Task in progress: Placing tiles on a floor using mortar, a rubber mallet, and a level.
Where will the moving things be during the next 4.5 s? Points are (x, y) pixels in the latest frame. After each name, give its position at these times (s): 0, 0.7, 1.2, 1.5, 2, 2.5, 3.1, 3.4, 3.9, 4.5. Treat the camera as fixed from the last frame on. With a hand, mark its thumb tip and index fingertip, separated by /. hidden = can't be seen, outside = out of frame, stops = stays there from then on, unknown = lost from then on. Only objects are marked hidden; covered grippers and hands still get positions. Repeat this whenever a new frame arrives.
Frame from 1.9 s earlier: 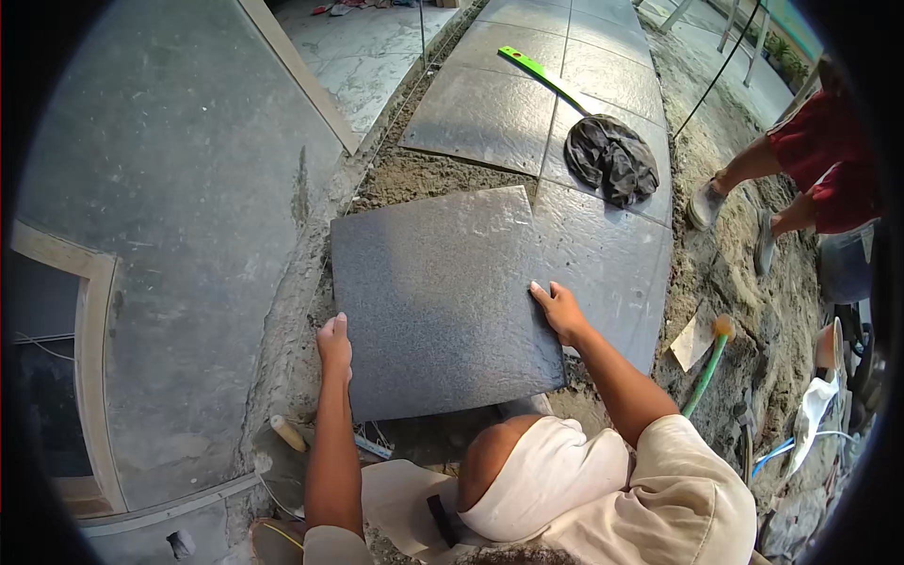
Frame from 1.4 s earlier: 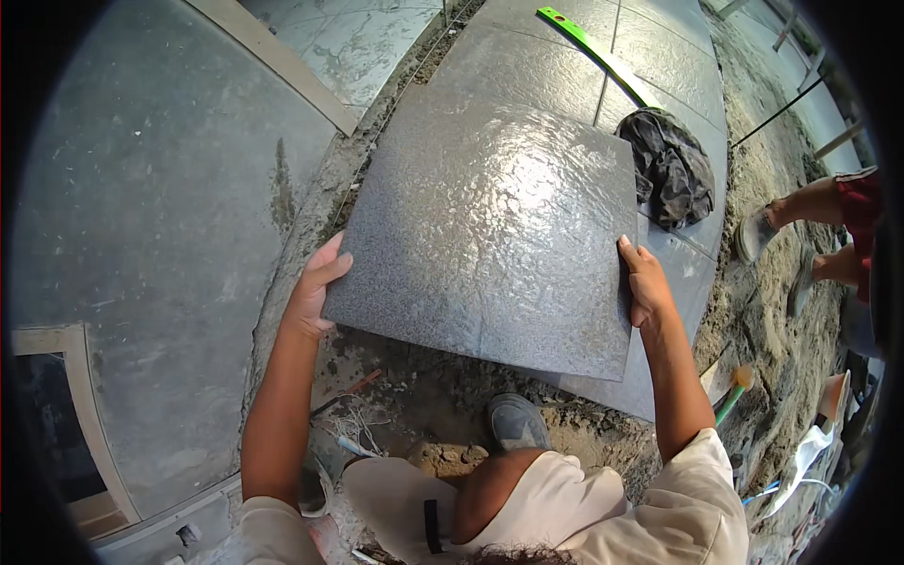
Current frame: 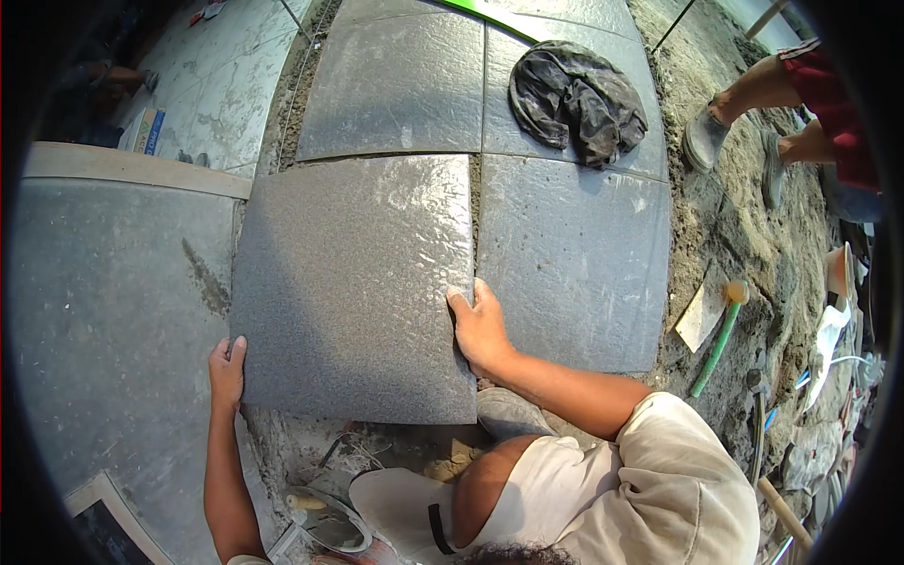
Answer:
gray square floor tile: (356, 287) (381, 266) (388, 263) (384, 261) (385, 261) (383, 263) (387, 261) (385, 258) stops
left hand: (243, 338)/(248, 349) (278, 311)/(278, 322) (286, 306)/(283, 316) (287, 302)/(286, 312) (287, 294)/(282, 314) (285, 294)/(280, 312) (289, 290)/(285, 307) (287, 291)/(281, 306) (444, 313)/(405, 254) (459, 314)/(417, 256)
right hand: (452, 290)/(453, 285) (466, 271)/(479, 266) (469, 270)/(473, 268) (468, 270)/(470, 274) (458, 285)/(479, 283) (458, 296)/(489, 289) (475, 296)/(480, 272) (472, 294)/(474, 269) (527, 275)/(540, 254) (712, 351)/(727, 356)

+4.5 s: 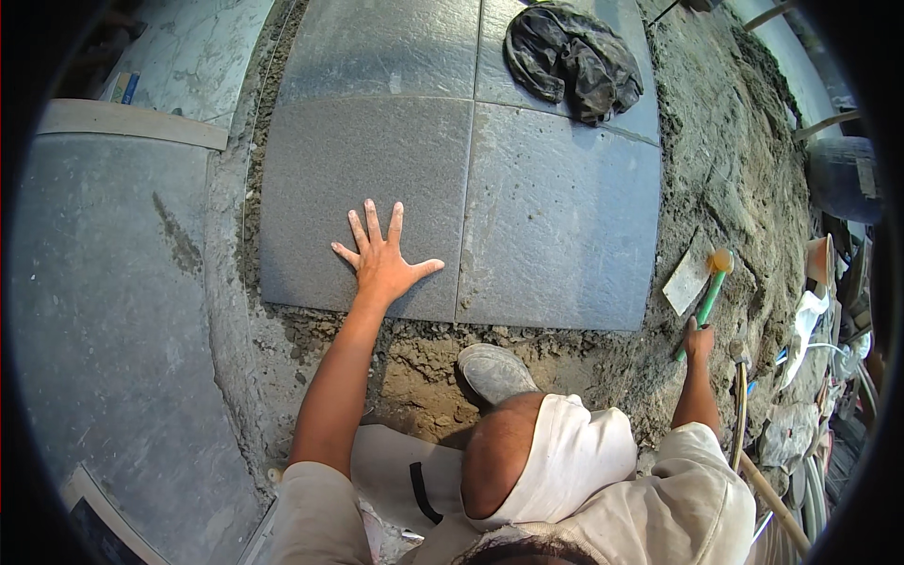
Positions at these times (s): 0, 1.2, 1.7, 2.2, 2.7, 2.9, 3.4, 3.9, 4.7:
orange rubber mallet with green handle: (712, 292) (465, 163) (456, 173) (455, 206) (449, 208) (464, 214) (424, 186) (454, 302) (417, 301)
left hand: (439, 267)/(395, 207) (395, 149)/(383, 116) (394, 146)/(371, 112) (372, 140)/(338, 104) (367, 138)/(332, 106) (368, 137)/(332, 104) (371, 131)/(339, 103) (369, 129)/(338, 98) unknown
right hand: (691, 317)/(705, 323) (480, 222)/(491, 200) (468, 233)/(479, 210) (467, 259)/(480, 241) (467, 260)/(476, 240) (469, 256)/(479, 232) (445, 240)/(457, 226) (474, 329)/(485, 313) (459, 336)/(471, 324)

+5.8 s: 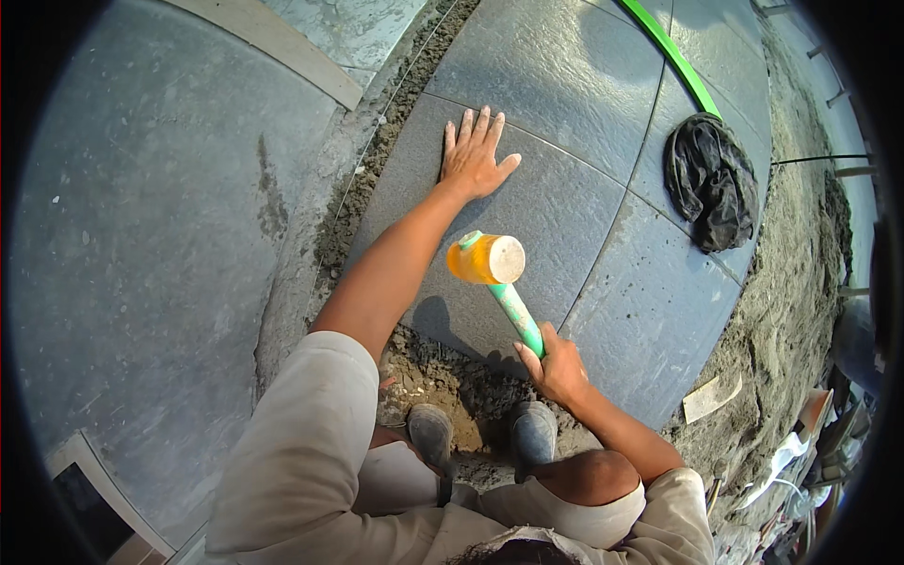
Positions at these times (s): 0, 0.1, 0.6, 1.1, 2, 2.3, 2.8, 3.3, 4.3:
orange rubber mallet with green handle: (500, 285) (513, 282) (482, 223) (543, 288) (571, 245) (599, 252) (581, 259) (506, 198) (572, 348)
left hand: (513, 152)/(493, 107) (475, 153)/(465, 112) (409, 287)/(408, 211) (449, 162)/(438, 123) unknown
right hand: (518, 347)/(533, 335) (518, 337)/(533, 324) (499, 291)/(514, 284) (522, 342)/(534, 319) (565, 313)/(575, 306) (572, 304)/(579, 302) (571, 330)/(582, 327) (536, 282)/(553, 269) (578, 384)/(588, 359)

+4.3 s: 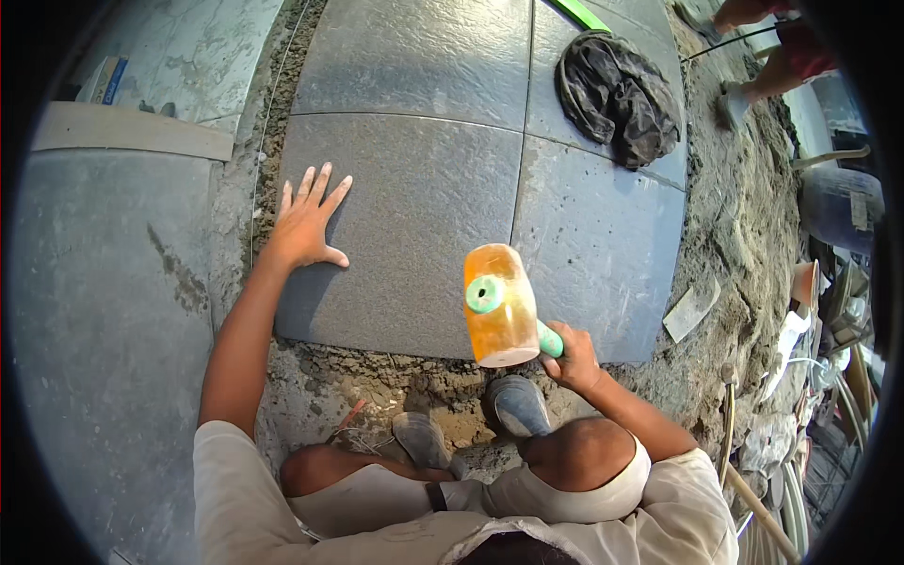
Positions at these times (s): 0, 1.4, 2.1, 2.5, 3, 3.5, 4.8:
orange rubber mallet with green handle: (514, 316) (439, 261) (472, 175) (422, 255) (365, 185) (392, 282) (472, 230)
left hand: (340, 244)/(340, 164) (346, 201)/(334, 132) (354, 149)/(326, 110) (338, 148)/(319, 117) (311, 274)/(294, 256) (303, 271)/(293, 256) (373, 310)/(359, 262)
right hand: (535, 349)/(535, 322) (468, 351)/(472, 335) (488, 289)/(491, 282) (477, 342)/(473, 323) (416, 273)/(417, 239) (449, 356)/(448, 328) (514, 305)/(520, 281)

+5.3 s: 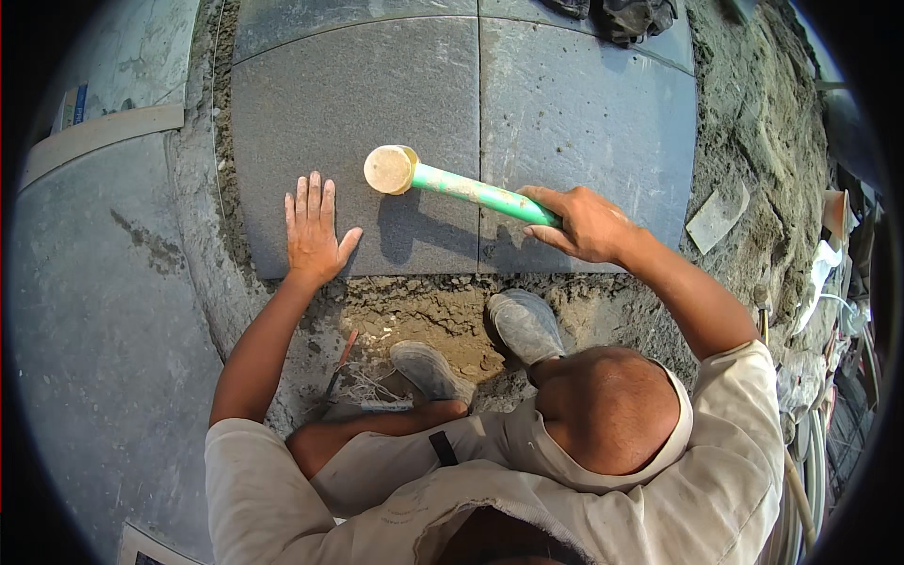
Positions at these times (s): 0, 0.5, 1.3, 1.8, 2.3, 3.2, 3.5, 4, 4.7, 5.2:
orange rubber mallet with green handle: (442, 184) (466, 116) (422, 109) (564, 92) (661, 113) (610, 137) (590, 153) (742, 193) (765, 183) (765, 183)
dark crumpled rag: (619, 16) (619, 16) (619, 16) (619, 16) (619, 16) (619, 16) (619, 16) (619, 16) (619, 16) (442, 264)
left hand: (358, 229)/(330, 181) (337, 69)/(295, 38) (341, 70)/(285, 47) (329, 74)/(284, 48) (508, 93)/(484, 32) (462, 312)/(473, 286) (471, 279)/(489, 242) (470, 306)/(484, 283) (426, 253)/(436, 219) (349, 293)/(343, 261)
right hand: (534, 231)/(524, 194) (525, 206)/(530, 169) (493, 206)/(502, 173) (585, 189)/(601, 162) (644, 197)/(663, 184) (611, 222)/(627, 195) (599, 236)/(614, 206) (710, 238)/(726, 238) outside (450, 262)/(433, 248)

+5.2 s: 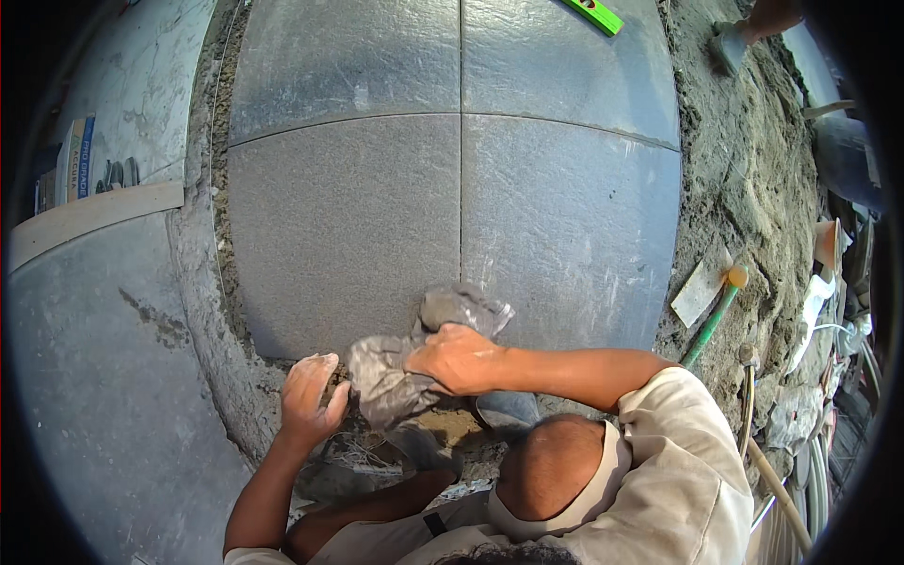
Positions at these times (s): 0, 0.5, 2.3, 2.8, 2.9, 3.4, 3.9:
dark crumpled rag: (421, 353) (690, 178) (331, 79) (348, 464) (338, 374) (392, 377) (383, 359)
left hand: (333, 388)/(325, 363) (187, 449)/(168, 434) (180, 533)/(158, 545) unknown
right hand: (426, 361)/(410, 347) (692, 193)/(704, 167) (329, 58)/(316, 41) (345, 437)/(324, 440) (347, 361)/(320, 361) (399, 358)/(372, 358) (383, 363)/(363, 337)

